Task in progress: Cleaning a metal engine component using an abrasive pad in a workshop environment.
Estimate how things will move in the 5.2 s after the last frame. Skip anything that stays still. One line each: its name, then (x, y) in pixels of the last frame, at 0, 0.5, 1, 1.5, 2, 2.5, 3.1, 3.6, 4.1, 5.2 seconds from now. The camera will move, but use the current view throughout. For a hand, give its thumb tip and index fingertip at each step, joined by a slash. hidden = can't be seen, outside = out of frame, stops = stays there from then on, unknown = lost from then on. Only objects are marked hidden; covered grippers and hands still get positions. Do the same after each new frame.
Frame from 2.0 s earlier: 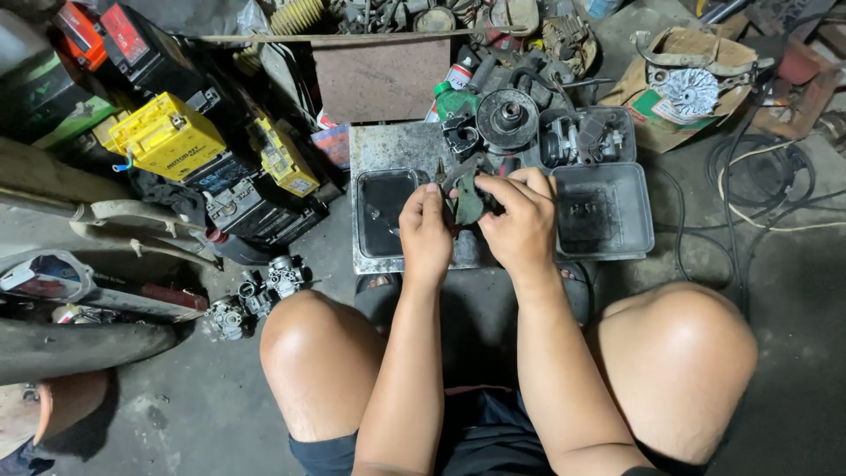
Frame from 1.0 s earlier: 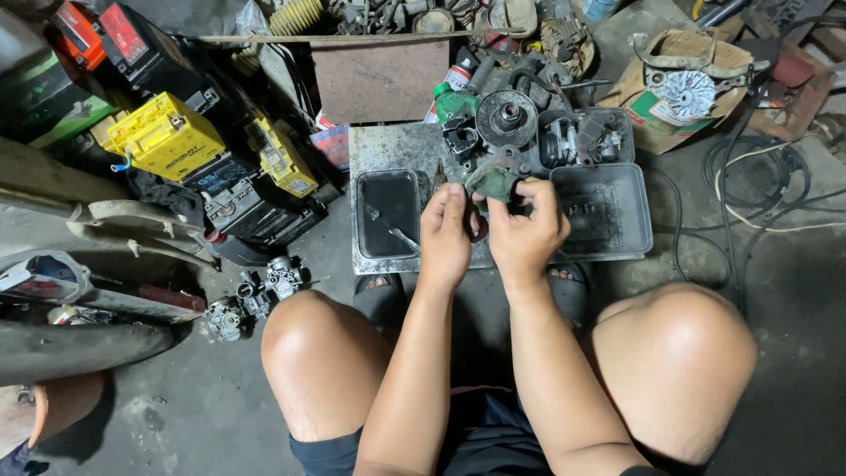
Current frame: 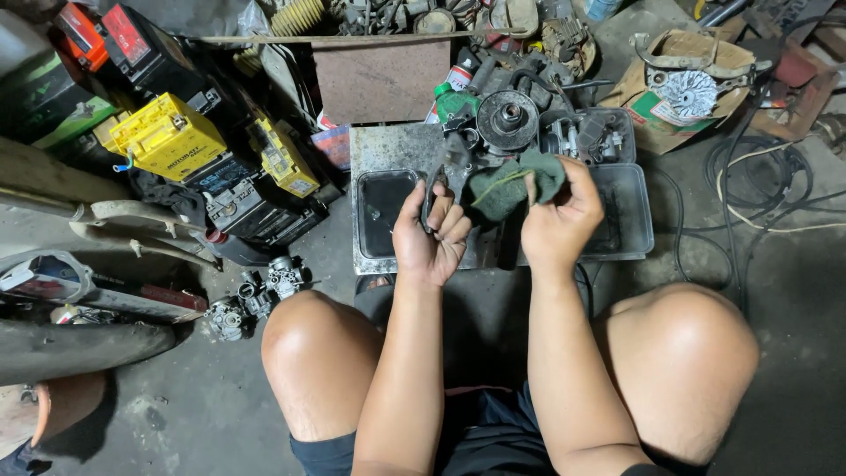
green abrasive pad: (513, 186) (531, 189) (517, 216) (486, 246) (483, 254) (460, 212) (466, 207) (466, 208) (469, 213) (444, 183)
curved metal bracket: (430, 196) (484, 206) (485, 230) (497, 253) (506, 257) (487, 209) (493, 190) (509, 191) (502, 209) (516, 195)
left hand: (418, 181)/(435, 189) (448, 199)/(445, 224) (454, 215)/(444, 236) (459, 209)/(475, 253) (482, 221)/(485, 227) (442, 189)/(447, 208) (453, 202)/(474, 186) (475, 214)/(479, 188) (483, 216)/(486, 201) (480, 212)/(483, 198)
right hand: (523, 169)/(539, 167) (516, 195)/(529, 182) (512, 214)/(514, 203) (485, 231)/(491, 210) (484, 228)/(493, 198) (481, 241)/(486, 198) (480, 196)/(490, 178) (494, 195)/(504, 180) (483, 215)/(487, 200) (507, 193)/(529, 176)

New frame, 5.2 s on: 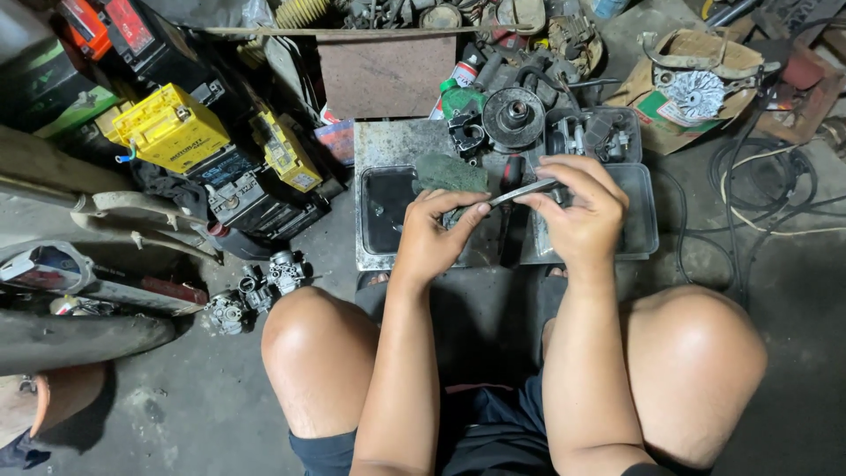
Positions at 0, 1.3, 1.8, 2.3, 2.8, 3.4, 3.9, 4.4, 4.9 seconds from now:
green abrasive pad: (449, 178) (464, 190) (474, 192) (470, 188) (480, 195) (471, 182) (475, 192) (490, 213) (487, 215)
curved metal bracket: (522, 192) (530, 191) (531, 198) (533, 198) (522, 197) (504, 188) (512, 178) (553, 176) (567, 178)
left hand: (485, 208)/(488, 194) (478, 202)/(471, 176) (487, 204)/(483, 181) (488, 202)/(494, 193) (489, 214)/(490, 205) (476, 199)/(482, 188) (478, 188)/(484, 182) (488, 203)/(498, 202) (484, 216)/(480, 206)
right hand: (513, 189)/(535, 173) (529, 184)/(555, 165) (540, 186)/(561, 167) (543, 186)/(559, 167) (528, 182)/(534, 165) (512, 181)/(507, 171) (520, 177)/(518, 174) (539, 171)/(532, 158) (558, 178)/(532, 164)

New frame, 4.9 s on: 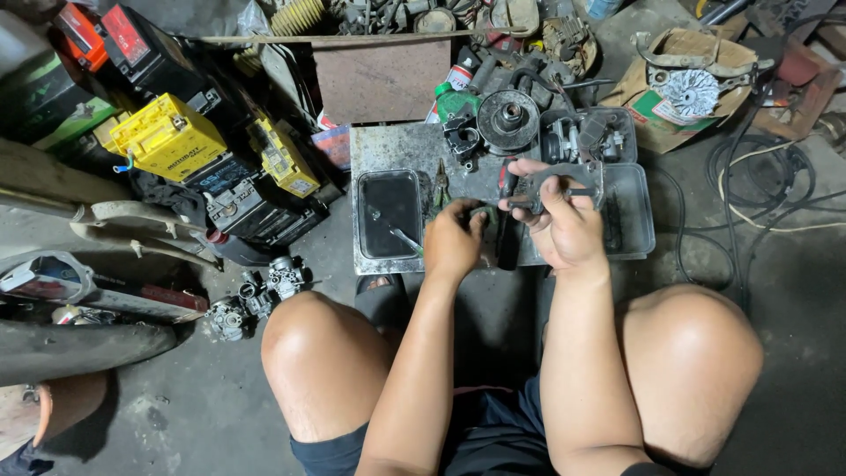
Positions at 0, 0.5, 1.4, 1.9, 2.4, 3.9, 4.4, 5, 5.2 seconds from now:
curved metal bracket: (562, 178) (558, 181) (510, 210) (495, 199) (454, 211) (406, 184) (416, 185) (430, 187) (436, 186)
left hand: (480, 218)/(476, 208) (480, 197)/(474, 230) (527, 225)/(509, 187) (502, 205)/(492, 182) (450, 183)/(448, 179) (385, 179)/(390, 174) (403, 182)/(408, 179) (426, 179)/(433, 179) (434, 181)/(439, 180)
right hand: (553, 179)/(527, 165) (546, 183)/(519, 170) (489, 230)/(492, 234) (480, 245)/(477, 259) (506, 203)/(471, 222) (499, 212)/(508, 198) (496, 220)/(487, 218) (494, 217)/(495, 208) (487, 199)/(486, 200)

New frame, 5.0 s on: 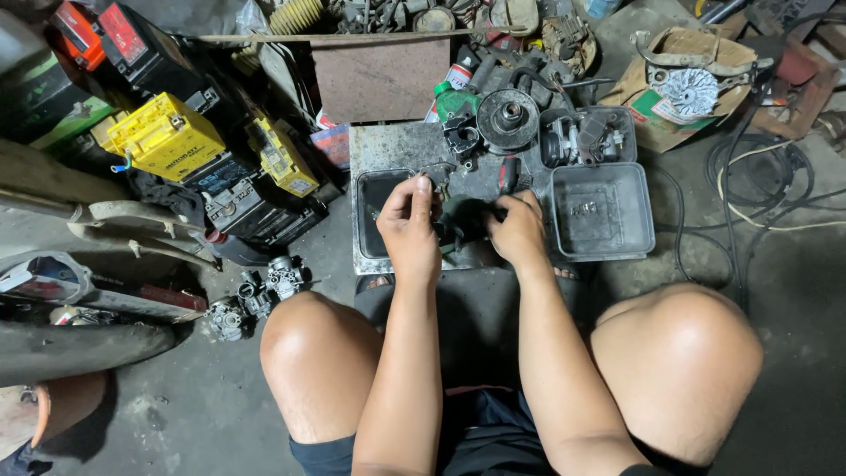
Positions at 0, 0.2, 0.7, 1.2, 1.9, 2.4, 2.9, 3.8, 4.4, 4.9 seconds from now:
green abrasive pad: (471, 218) (472, 214) (496, 195) (516, 231) (514, 238) (504, 235) (500, 215) (520, 206) (505, 200) (484, 210)
curved metal bracket: (428, 188) (434, 187) (453, 202) (466, 215) hidden hidden (469, 207) (481, 190) (480, 184) (470, 182)
left hand: (424, 180)/(431, 179) (432, 181)/(437, 180) (466, 194)/(471, 194) (479, 212)/(484, 216) (480, 208)/(483, 213) (485, 211)/(486, 214) (485, 207)/(490, 210) (477, 191)/(484, 195) (472, 187)/(479, 193) (463, 180)/(470, 187)
right hand: (492, 217)/(494, 207) (485, 199)/(485, 200) (510, 187)/(495, 180) (502, 214)/(493, 196) (499, 195)/(494, 186) (507, 211)/(502, 193) (519, 186)/(514, 173) (484, 190)/(492, 185) (510, 184)/(507, 170) (489, 202)/(491, 193)

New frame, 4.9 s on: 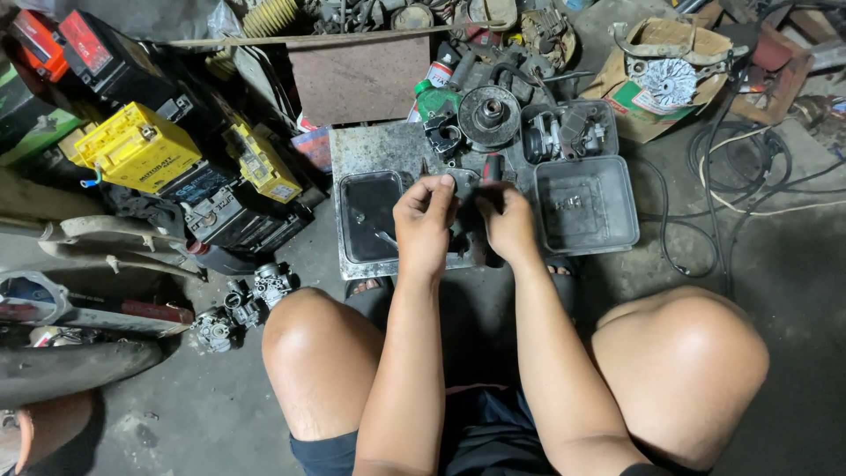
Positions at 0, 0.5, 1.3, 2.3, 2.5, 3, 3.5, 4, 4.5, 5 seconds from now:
curved metal bracket: (456, 181) (427, 196) (435, 200) (458, 166) (455, 167) (455, 164) (439, 163) (436, 163) (459, 157) (450, 167)
left hand: (448, 179)/(457, 186) (412, 171)/(419, 179) (407, 170)/(412, 177) (482, 187)/(473, 163) (478, 188)/(470, 168) (450, 178)/(465, 172) (436, 181)/(451, 166) (433, 177)/(444, 162) (443, 182)/(456, 166) (401, 180)/(422, 169)
right hand: (477, 200)/(479, 191) (487, 190)/(486, 206) (466, 214)/(461, 209) (492, 191)/(485, 187) (488, 195)/(481, 190) (486, 190)/(479, 185) (473, 194)/(477, 170) (479, 176)/(478, 178) (515, 154)/(478, 169) (493, 178)/(475, 194)

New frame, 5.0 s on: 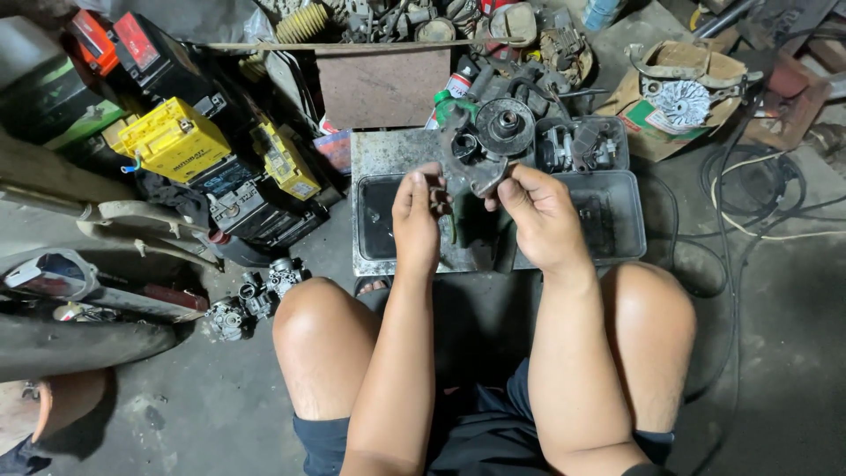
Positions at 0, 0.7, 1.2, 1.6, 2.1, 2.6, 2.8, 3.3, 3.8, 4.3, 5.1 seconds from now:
curved metal bracket: (463, 165) (438, 200) (441, 192) (434, 188) (445, 185) (468, 184) (475, 187) (494, 166) (515, 167) (573, 168) (581, 191)
left hand: (415, 177)/(436, 168) (407, 175)/(432, 188) (411, 174)/(433, 194) (469, 194)/(467, 198) (427, 174)/(447, 210) (443, 179)/(445, 192) (427, 169)/(427, 156) (427, 170)/(432, 159) (445, 176)/(451, 166) (441, 180)/(445, 171) (444, 184)/(441, 176)
right hand: (503, 178)/(484, 193) (480, 194)/(463, 208) (494, 182)/(472, 198) (486, 179)/(468, 195) (486, 182)/(469, 197) (520, 179)/(510, 197) (524, 181)/(518, 197) (538, 158)/(519, 167) (528, 169)/(515, 178) (587, 174)/(571, 175) (574, 193)/(576, 193)

